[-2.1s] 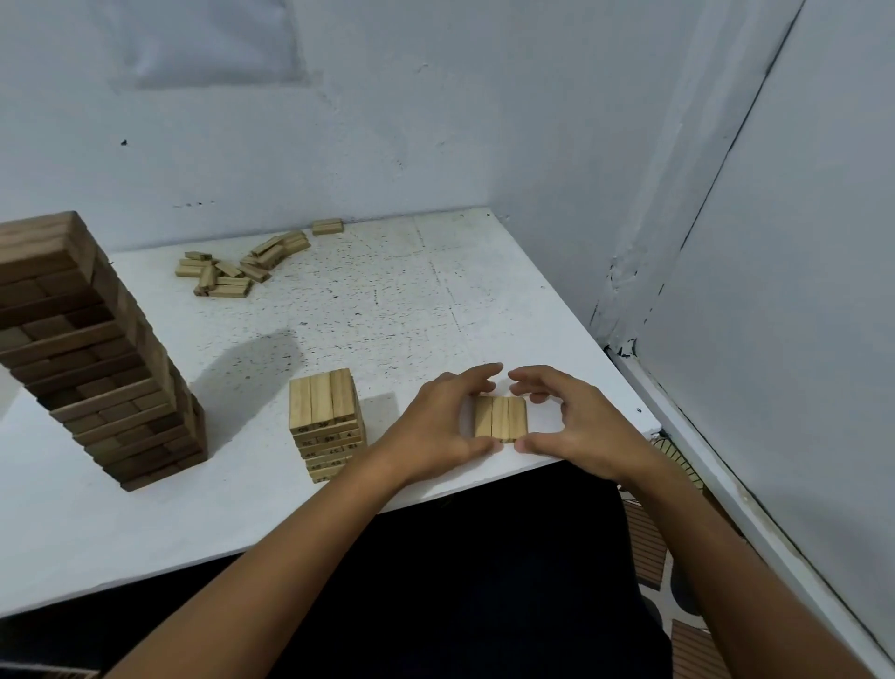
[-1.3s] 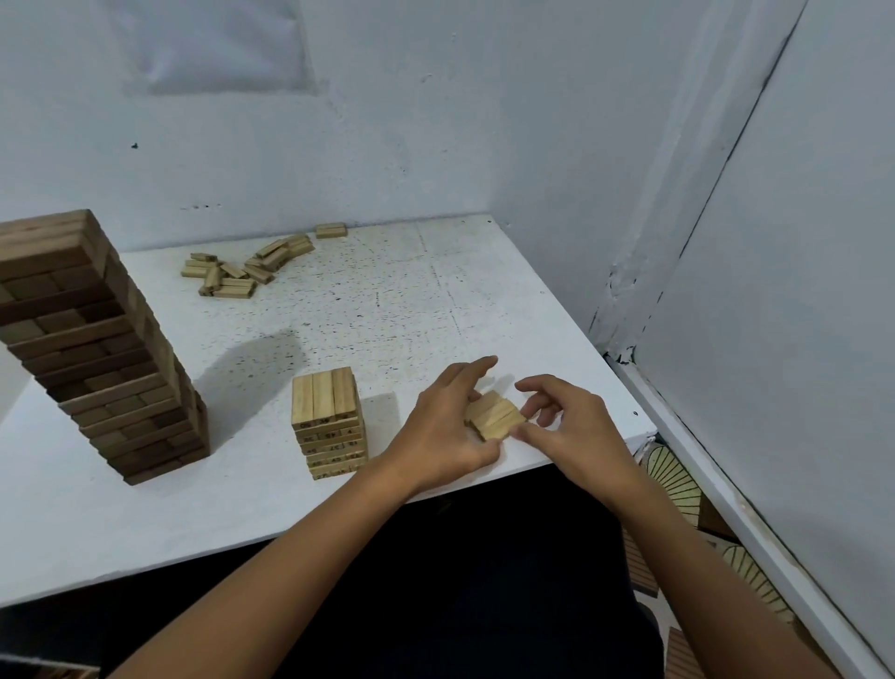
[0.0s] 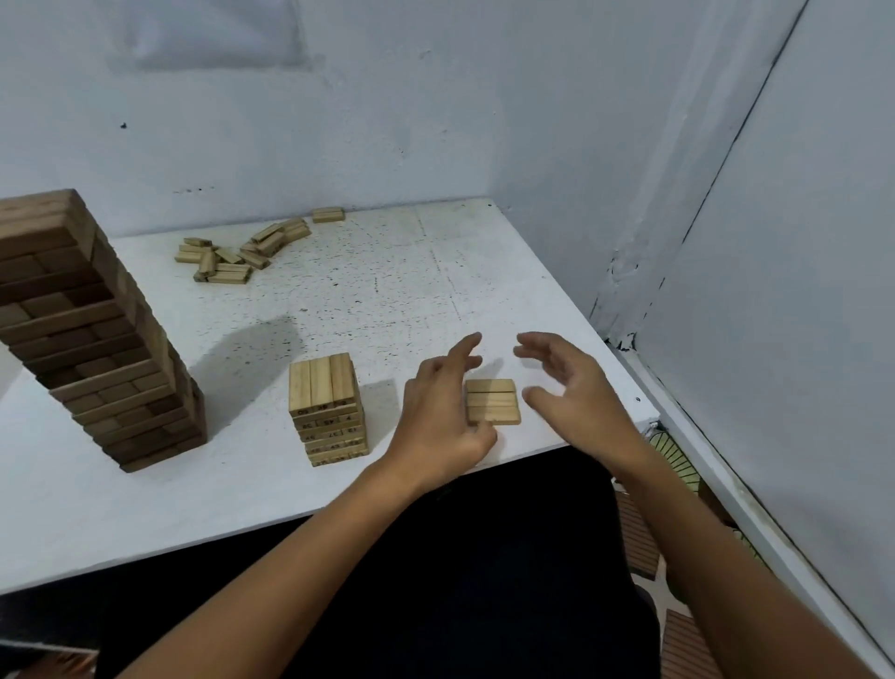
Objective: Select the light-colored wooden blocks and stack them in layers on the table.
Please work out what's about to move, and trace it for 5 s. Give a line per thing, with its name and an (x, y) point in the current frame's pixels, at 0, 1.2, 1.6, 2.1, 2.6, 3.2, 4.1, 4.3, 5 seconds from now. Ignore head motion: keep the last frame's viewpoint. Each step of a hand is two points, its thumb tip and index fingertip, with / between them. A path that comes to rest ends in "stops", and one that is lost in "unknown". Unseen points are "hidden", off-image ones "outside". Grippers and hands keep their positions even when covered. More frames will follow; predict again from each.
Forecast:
row of three light wooden blocks: (492, 402) (491, 404) (492, 404) (490, 404) (492, 407) (477, 360) (320, 365) (320, 367) (323, 372)
left hand: (489, 422)/(479, 332) (483, 424)/(471, 350) (484, 427)/(473, 356) (483, 425)/(474, 358) (484, 429)/(479, 369) (472, 388)/(455, 324) (309, 393)/(294, 332) (305, 394)/(293, 335) (307, 401)/(298, 341)
right hand: (523, 393)/(512, 339) (509, 433)/(506, 348) (507, 433)/(504, 347) (508, 434)/(504, 348) (507, 432)/(502, 348) (494, 382)/(482, 317) (335, 386)/(318, 326) (333, 389)/(319, 328) (336, 397)/(318, 333)

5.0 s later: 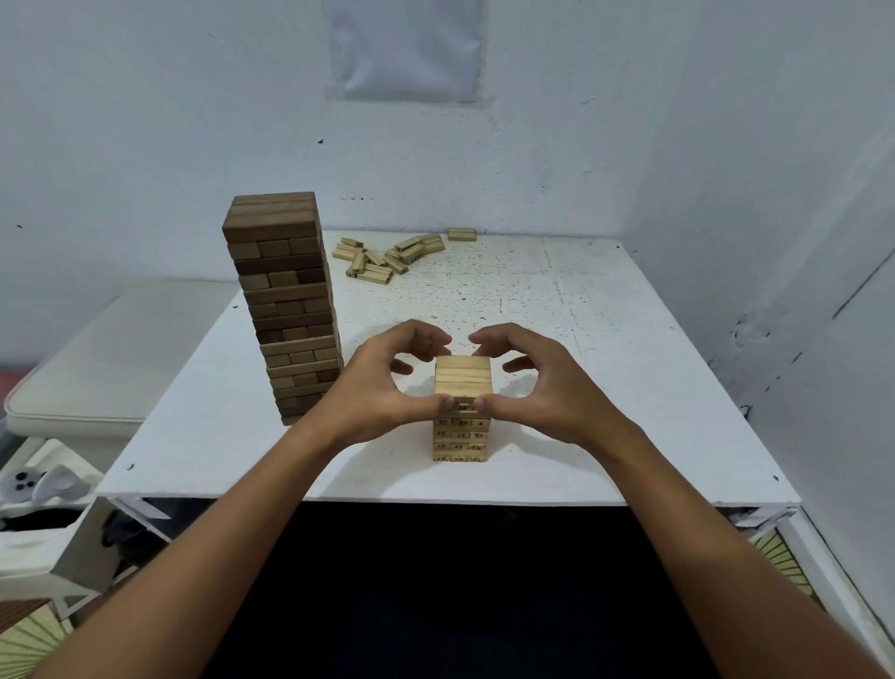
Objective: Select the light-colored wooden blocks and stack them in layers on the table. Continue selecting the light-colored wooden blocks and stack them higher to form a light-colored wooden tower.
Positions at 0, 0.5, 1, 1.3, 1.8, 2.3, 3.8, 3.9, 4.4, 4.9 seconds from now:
row of three light wooden blocks: hidden hidden hidden hidden hidden (436, 239) (511, 222) (536, 206) (656, 271) (653, 440)
left hand: (457, 399)/(451, 345) (458, 400)/(453, 348) (477, 352)/(467, 324) (490, 321)/(479, 295) (457, 251)/(451, 234) (436, 246)/(432, 243) (507, 238)/(501, 234) (536, 223)/(524, 219) (663, 279)/(660, 275) (626, 431)/(609, 449)
right hand: (477, 402)/(469, 341) (477, 398)/(470, 338) (508, 343)/(506, 322) (532, 306)/(529, 290) (513, 235)/(514, 228) (473, 238)/(465, 226) (548, 240)/(543, 244) (573, 223)/(559, 214) (659, 268)/(651, 260) (662, 422)/(654, 414)

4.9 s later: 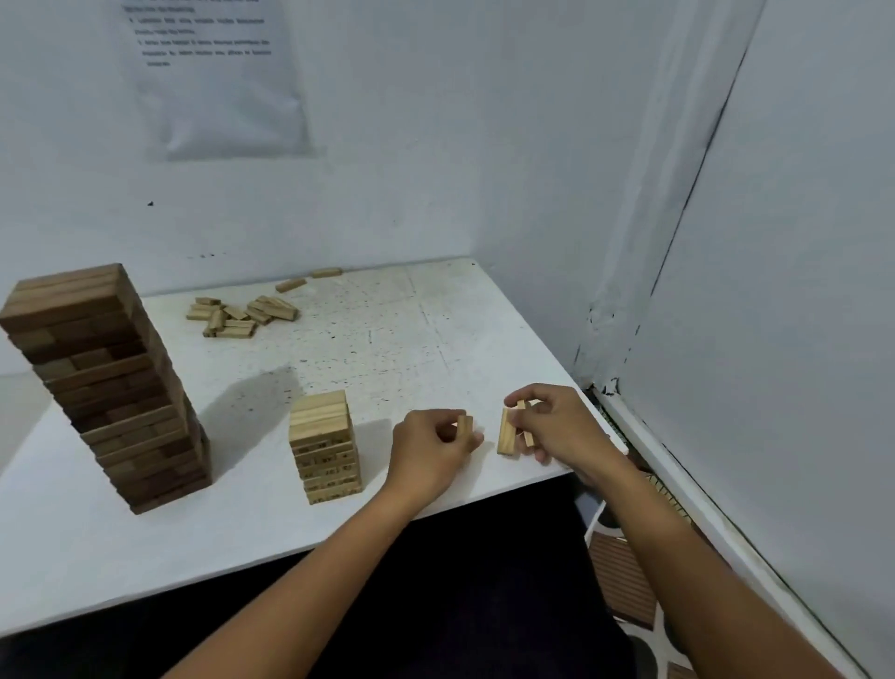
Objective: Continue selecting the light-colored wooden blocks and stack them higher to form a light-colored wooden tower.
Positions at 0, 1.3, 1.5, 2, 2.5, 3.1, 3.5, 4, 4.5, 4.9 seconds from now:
row of three light wooden blocks: (505, 430) (482, 448) (479, 450) (479, 451) (479, 454) (480, 455) (487, 444) (399, 379) (323, 402) (324, 406)
left hand: (481, 428)/(469, 448) (477, 463)/(475, 406) (474, 464)/(477, 413) (478, 473)/(473, 410) (476, 474)/(473, 407) (479, 475)/(470, 415) (486, 466)/(469, 404) (392, 407)/(375, 328) (314, 427)/(299, 358) (314, 433)/(291, 360)
right hand: (511, 413)/(504, 407) (500, 443)/(487, 408) (496, 446)/(486, 409) (495, 472)/(478, 403) (493, 473)/(482, 402) (488, 472)/(475, 406) (497, 464)/(475, 393) (411, 403)/(377, 328) (331, 421)/(300, 357) (331, 425)/(301, 353)

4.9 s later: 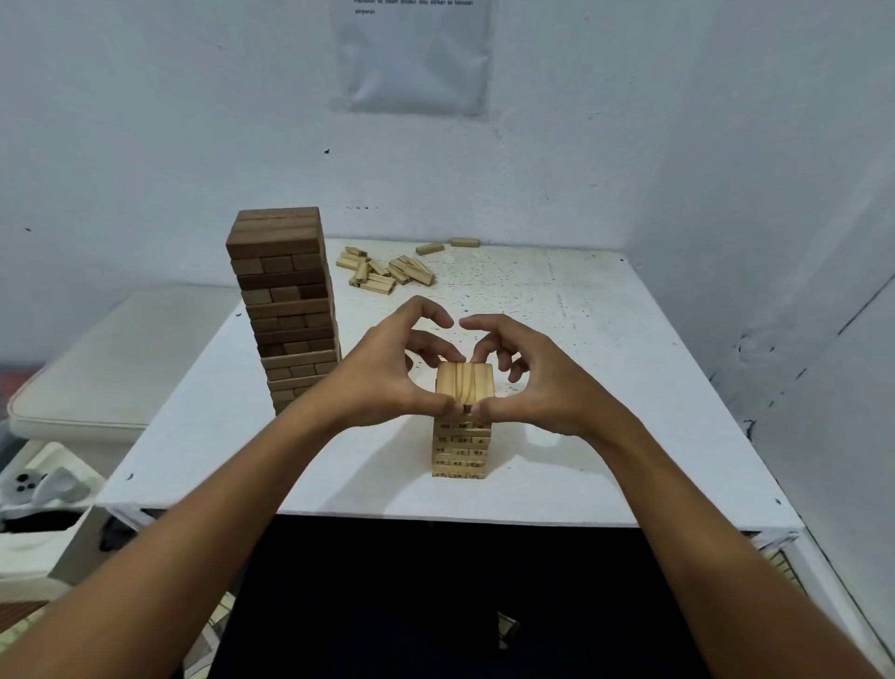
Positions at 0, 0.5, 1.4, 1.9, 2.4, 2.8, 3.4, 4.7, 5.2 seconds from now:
row of three light wooden blocks: hidden hidden hidden hidden hidden hidden (425, 270) (607, 225) (676, 407)
left hand: (460, 411)/(451, 332) (459, 412)/(448, 332) (463, 414)/(446, 351) (473, 382)/(462, 344) (480, 226)/(478, 207) (427, 275)/(446, 260) (418, 284)/(425, 270) (592, 271)/(569, 239) (676, 424)/(651, 398)
right hand: (476, 408)/(459, 327) (473, 410)/(458, 323) (474, 411)/(458, 329) (479, 371)/(466, 320) (523, 214)/(521, 208) (498, 242)/(494, 237) (468, 249)/(462, 238) (611, 214)/(610, 219) (673, 397)/(683, 398)

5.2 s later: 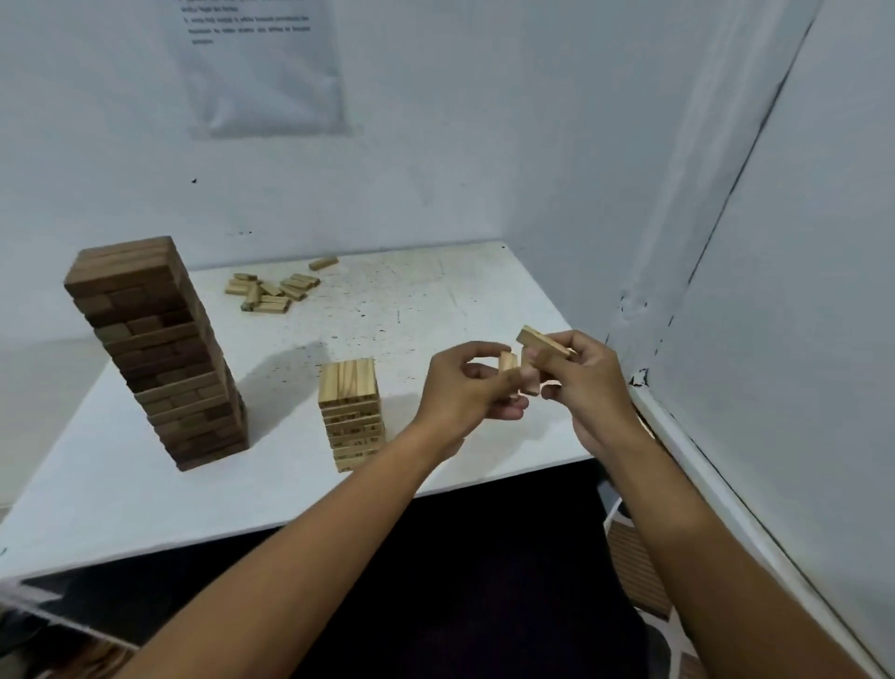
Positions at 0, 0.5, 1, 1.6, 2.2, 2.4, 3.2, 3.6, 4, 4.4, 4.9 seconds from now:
row of three light wooden blocks: (522, 360) (510, 417) (514, 421) (512, 426) (510, 428) stops
left hand: (531, 375)/(512, 358) (506, 408)/(491, 394) (513, 439)/(505, 403) (505, 435)/(490, 416) (515, 449)/(509, 415) (506, 442)/(508, 404) (484, 376)/(479, 343) (451, 365)/(462, 342) (508, 425)/(500, 365) (499, 443)/(496, 380) (499, 444)/(493, 385)
right hand: (530, 353)/(536, 352) (520, 402)/(520, 401) (533, 401)/(535, 400) (530, 422)/(525, 408) (522, 446)/(511, 400) (520, 438)/(514, 396) (560, 363)/(545, 354) (562, 365)/(539, 339) (536, 413)/(525, 370) (518, 449)/(513, 379) (517, 446)/(512, 379)

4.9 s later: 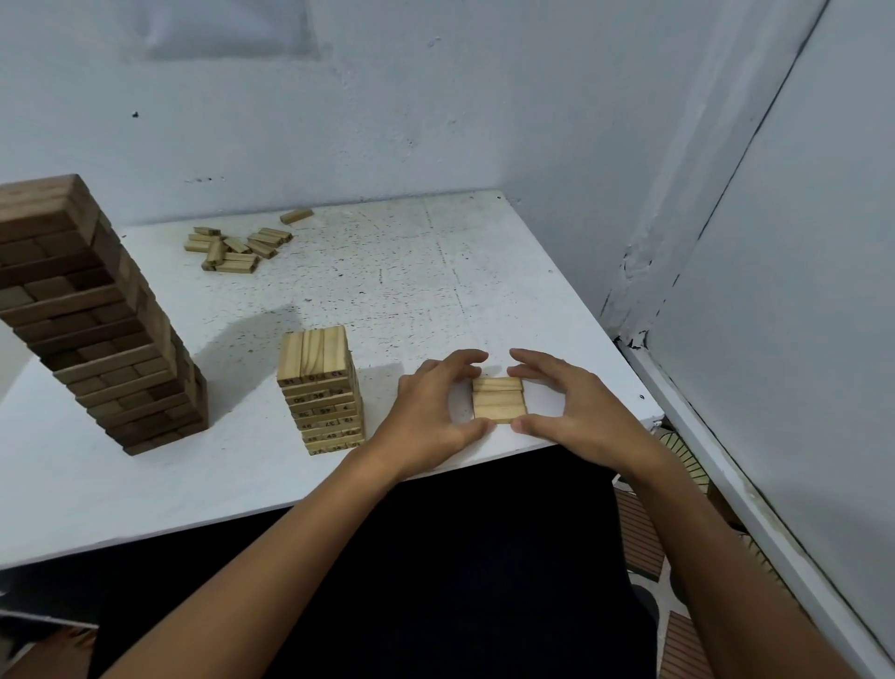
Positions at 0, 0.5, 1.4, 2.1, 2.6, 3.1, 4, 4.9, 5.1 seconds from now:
row of three light wooden blocks: (498, 399) (497, 400) (511, 375) (319, 319) (300, 339) stops
left hand: (490, 421)/(485, 354) (493, 424)/(486, 361) (504, 402)/(489, 349) (309, 349)/(296, 289) (292, 364)/(279, 310) (293, 370)/(284, 318) (292, 372)/(287, 321) (295, 368)/(288, 319) (292, 352)/(290, 314)
right hand: (511, 423)/(506, 348) (511, 425)/(507, 346) (528, 396)/(515, 331) (346, 345)/(329, 287) (323, 364)/(309, 305) (325, 370)/(307, 307) (328, 369)/(308, 304) (325, 362)/(310, 301) (327, 337)/(317, 296)

